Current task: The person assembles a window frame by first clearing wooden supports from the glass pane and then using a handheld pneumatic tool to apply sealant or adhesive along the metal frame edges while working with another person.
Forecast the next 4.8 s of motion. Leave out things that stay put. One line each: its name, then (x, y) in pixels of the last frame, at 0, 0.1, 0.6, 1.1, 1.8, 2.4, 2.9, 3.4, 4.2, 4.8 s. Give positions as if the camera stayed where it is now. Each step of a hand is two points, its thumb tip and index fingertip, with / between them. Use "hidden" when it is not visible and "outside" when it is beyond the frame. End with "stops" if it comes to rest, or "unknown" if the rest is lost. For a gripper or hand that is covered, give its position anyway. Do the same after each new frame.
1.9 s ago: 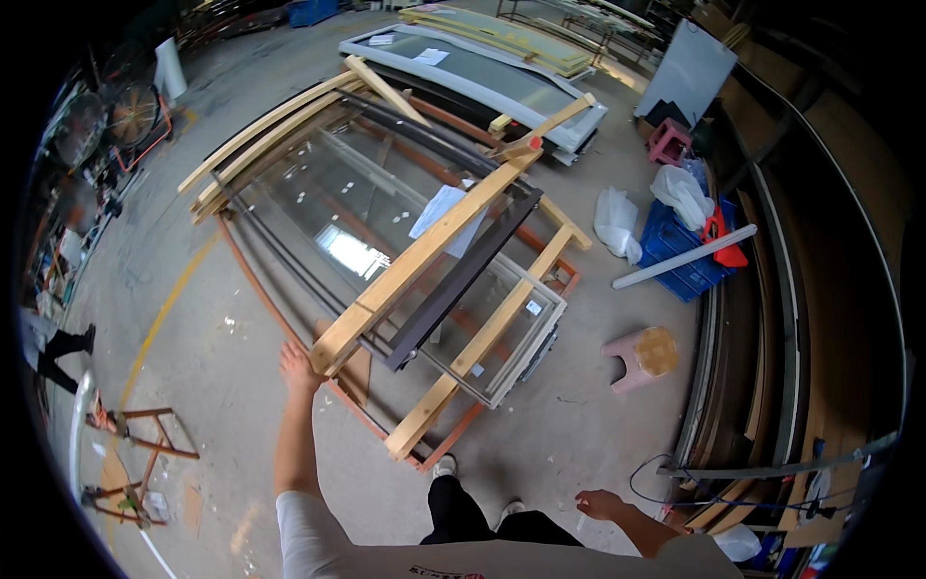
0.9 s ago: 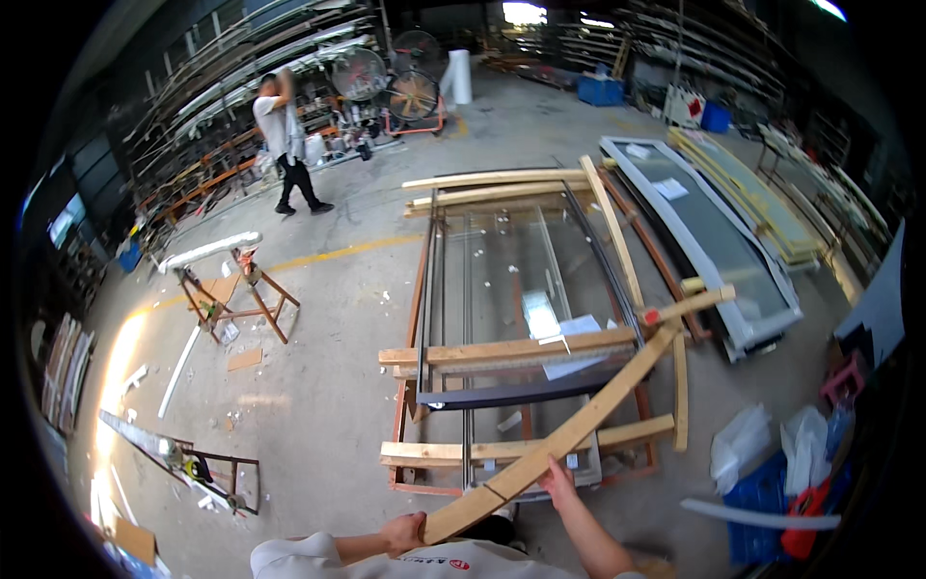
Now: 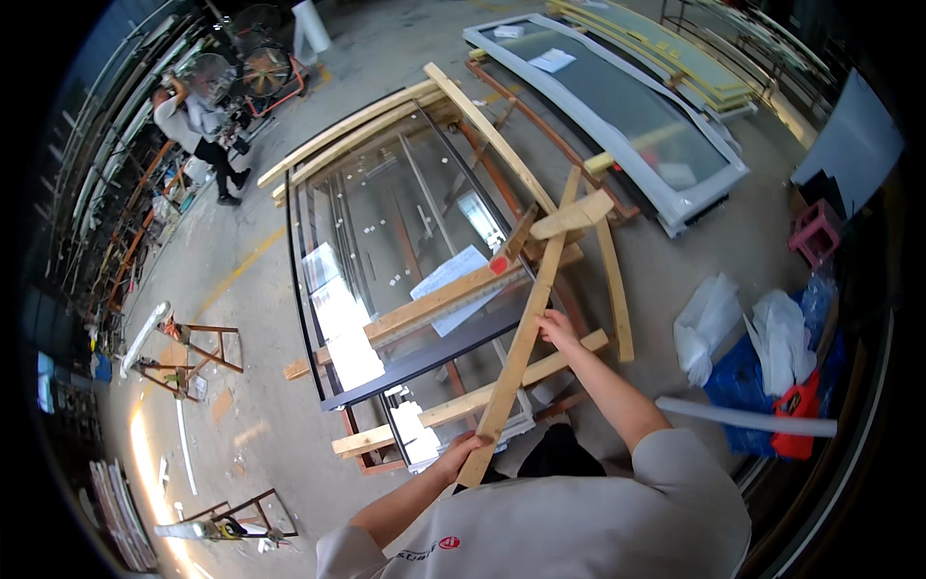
long wooden plank: (528, 333) (543, 303) (563, 210) stops
left hand: (484, 442)/(489, 439) (517, 411)/(526, 419) (564, 332)/(558, 343) (517, 488)/(514, 494) (461, 541)/(459, 539) (414, 542)/(416, 539) (362, 565)/(364, 569) (278, 516)/(279, 515) (234, 447)/(235, 449) (227, 303)/(230, 302)
right hand: (535, 317)/(538, 319) (554, 311)/(559, 303) (591, 301)/(597, 281) (564, 447)/(566, 441) (517, 486)/(517, 478) (470, 487)/(474, 481) (409, 535)/(416, 529) (376, 506)/(383, 502) (278, 413)/(285, 412) (276, 364)/(281, 368)

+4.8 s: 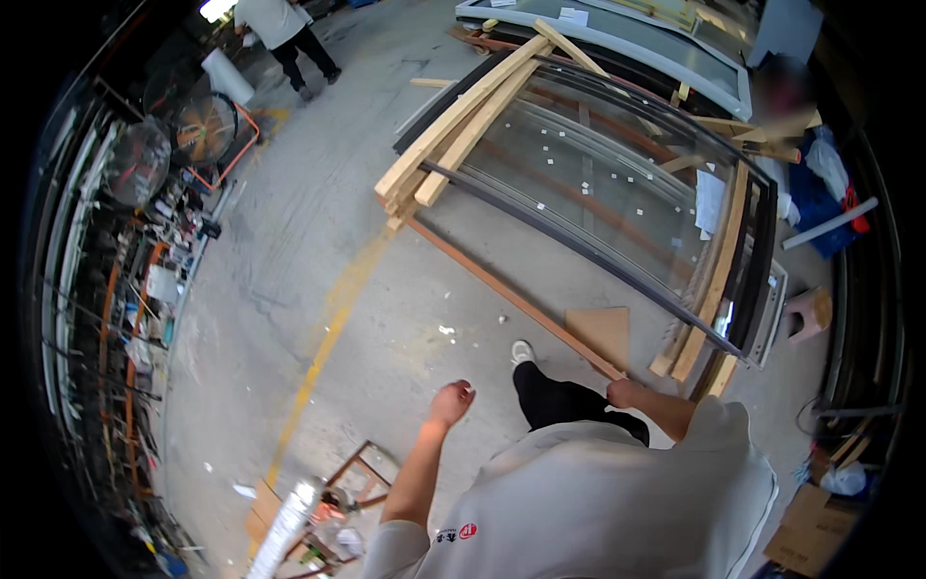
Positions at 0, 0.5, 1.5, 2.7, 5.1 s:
long pale wooden plank: (460, 110) (460, 110) (420, 136) (530, 39) hidden
left hand: (473, 393)/(468, 390) (388, 269)/(372, 254) (299, 267)/(293, 260) (461, 7)/outside unknown
right hand: (609, 403)/(611, 403) (499, 272)/(503, 272) (388, 144)/(396, 156) (508, 281)/(506, 282) (400, 308)/(402, 309)

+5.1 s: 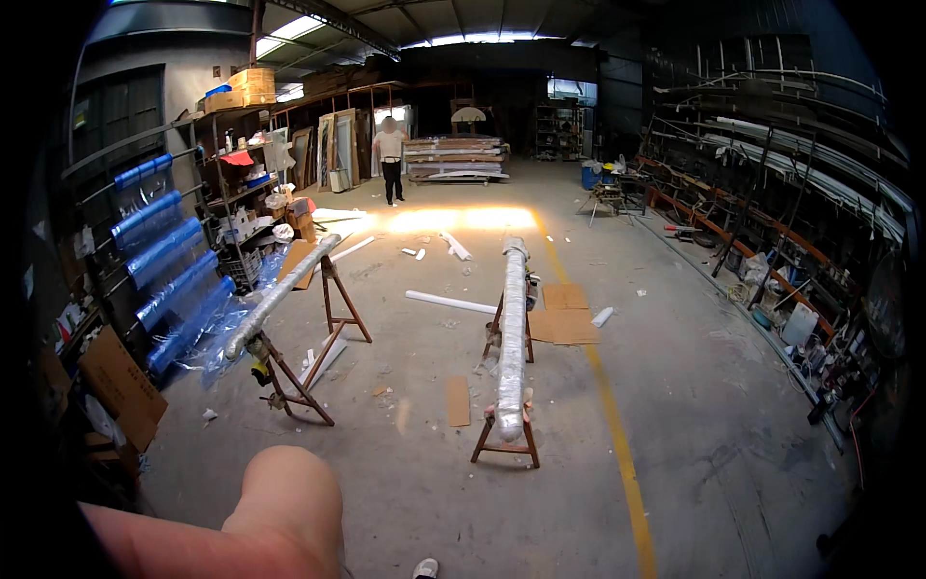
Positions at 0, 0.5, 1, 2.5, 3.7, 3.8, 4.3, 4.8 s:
right hand: outside (464, 563)/(470, 566) (443, 516)/(449, 519) (162, 505)/(164, 504) unknown

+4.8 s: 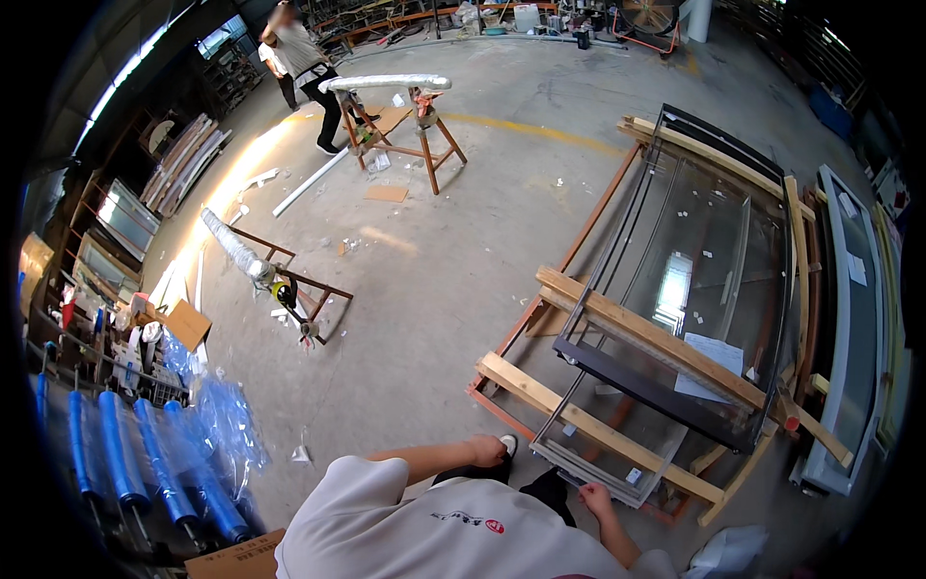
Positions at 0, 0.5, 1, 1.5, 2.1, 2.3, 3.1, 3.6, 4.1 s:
padded sawhorse with yellow tape roll: (243, 253) (243, 253) (243, 253) (243, 253) (243, 253) (243, 253) (243, 253) (243, 253) (228, 242)
padded sawhorse with pink rag: (385, 87) (385, 87) (385, 87) (385, 87) (385, 87) (385, 87) (385, 87) (385, 87) (307, 165)
left hand: (499, 464)/(496, 459) (538, 452)/(548, 437) (556, 473)/(558, 465) (486, 473)/(482, 465) (366, 408)/(364, 404) (352, 400)/(351, 397) (347, 390)/(344, 385) (265, 315)/(266, 328) (261, 269)/(243, 279)
right hand: (581, 489)/(580, 492) (647, 448)/(651, 443) (657, 424)/(652, 429) (658, 412)/(650, 418) (552, 442)/(553, 445) (545, 387)/(551, 385) (595, 208)/(628, 203) (385, 241)/(400, 219) (342, 179)/(349, 155)

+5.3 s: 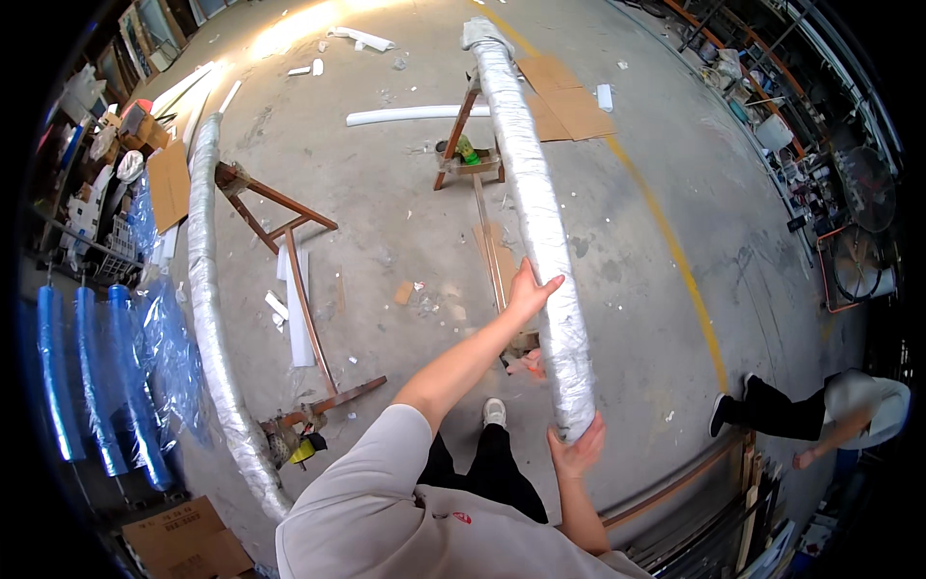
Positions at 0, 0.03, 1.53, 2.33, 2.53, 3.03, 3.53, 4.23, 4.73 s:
dark-framed glass pane: (694, 543) (694, 543) (694, 543) (694, 543) (694, 543) outside outside outside outside
padded sawhorse with pink rag: (535, 210) (536, 203) (578, 182) stops
left hand: (558, 277)/(538, 261) (558, 269)/(538, 253) (314, 393)/(271, 374) outside outside outside outside outside (344, 556)/(336, 542)
right hand: (560, 426)/(600, 410) (564, 418)/(603, 402) outside outside outside outside outside outside outside

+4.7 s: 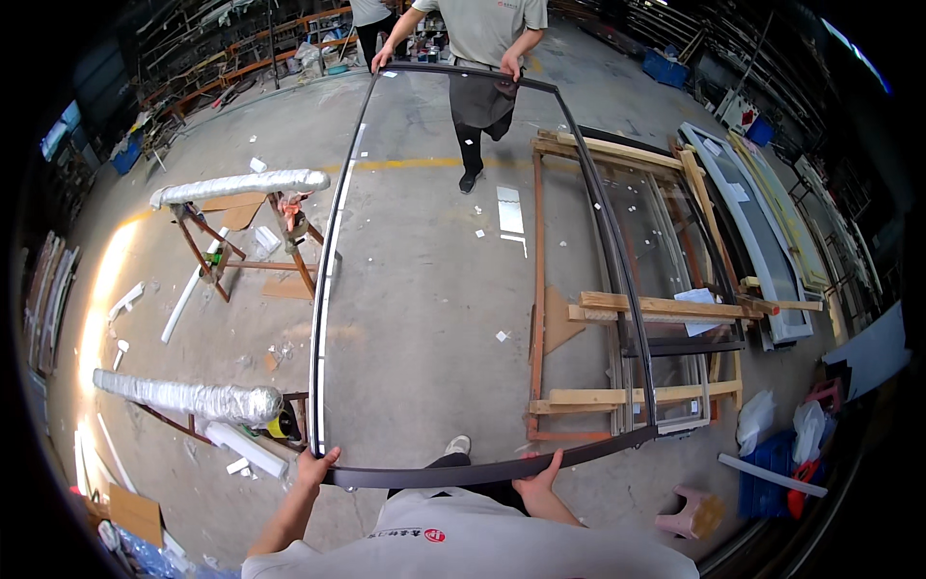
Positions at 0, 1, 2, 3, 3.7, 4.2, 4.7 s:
dark-framed glass pane: (475, 261) (298, 343) (224, 358) hidden hidden (171, 356) (171, 356)
left hand: (337, 450)/(328, 453) (188, 475)/(185, 478) (119, 420)/(114, 408) unknown
right hand: (565, 449)/(540, 459) (330, 535)/(321, 543) (187, 500)/(190, 503) outside outside outside outside

